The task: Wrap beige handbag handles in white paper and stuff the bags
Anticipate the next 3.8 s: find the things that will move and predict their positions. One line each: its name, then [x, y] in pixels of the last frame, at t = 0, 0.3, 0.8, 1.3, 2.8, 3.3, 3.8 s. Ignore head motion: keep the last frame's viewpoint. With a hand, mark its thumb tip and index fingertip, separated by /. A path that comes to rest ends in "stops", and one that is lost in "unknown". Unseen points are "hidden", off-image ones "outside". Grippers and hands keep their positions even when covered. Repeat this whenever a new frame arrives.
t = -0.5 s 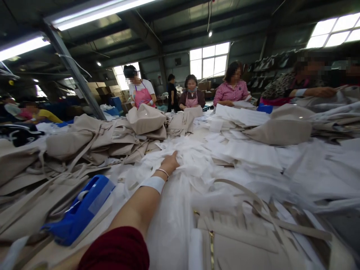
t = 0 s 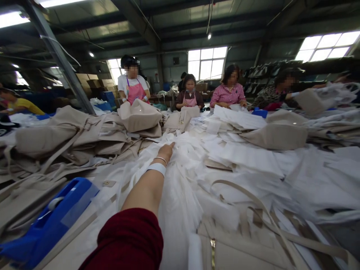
bundle of white paper sleeves: [172, 187] [168, 202] [139, 213] [123, 223] outside stops
left hand: [175, 152]/[173, 148] [179, 161]/[172, 145] outside [138, 244]/[131, 229] unknown

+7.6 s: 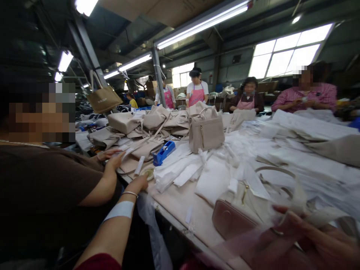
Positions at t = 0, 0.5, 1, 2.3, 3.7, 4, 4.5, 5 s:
beige handbag with straps and gold zipper: hidden [288, 234] [322, 243] [291, 251] [282, 248] [286, 251] [284, 249] [280, 244]
long translucent white paper sleeve: hidden [258, 240] [275, 226] [227, 250] [242, 267] [238, 258] [246, 266] [240, 257]

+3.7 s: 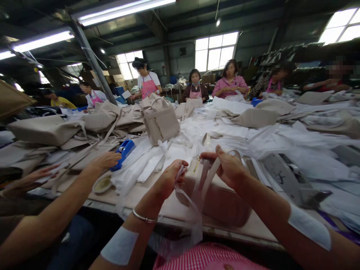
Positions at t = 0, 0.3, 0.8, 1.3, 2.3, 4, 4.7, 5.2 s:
beige handbag with straps and gold zipper: [214, 194] [217, 194] [215, 193] [213, 192] [217, 195] [219, 199] [214, 198] [215, 199]
long translucent white paper sleeve: [191, 221] [190, 217] [195, 219] [190, 215] [196, 218] [185, 217] [171, 216] [180, 213]
left hand: [182, 161]/[188, 166] [186, 177]/[188, 175] [183, 172]/[182, 164] [172, 162]/[170, 164] [188, 181]/[181, 184] [196, 185]/[198, 190] [182, 186]/[179, 178] [192, 180]/[190, 182]
right hand: [214, 145]/[201, 156] [230, 138]/[212, 143] [224, 138]/[213, 148] [225, 142]/[218, 145] [230, 140]/[222, 146] unknown

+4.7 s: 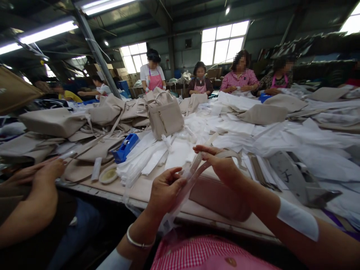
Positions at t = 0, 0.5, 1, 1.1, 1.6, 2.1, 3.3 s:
beige handbag with straps and gold zipper: [218, 191] [220, 193] [223, 191] [223, 189] [225, 188] [222, 190] [228, 185]
long translucent white paper sleeve: [175, 206] [184, 205] [186, 199] [183, 200] [186, 201] [197, 206] [189, 199]
left hand: [186, 179]/[183, 171] [197, 173]/[194, 176] [204, 164]/[199, 167] [203, 164]/[197, 168] [204, 160]/[201, 164] [199, 162]/[198, 167] [193, 163]/[188, 167]
right hand: [201, 154]/[196, 148] [202, 162]/[193, 154] unknown

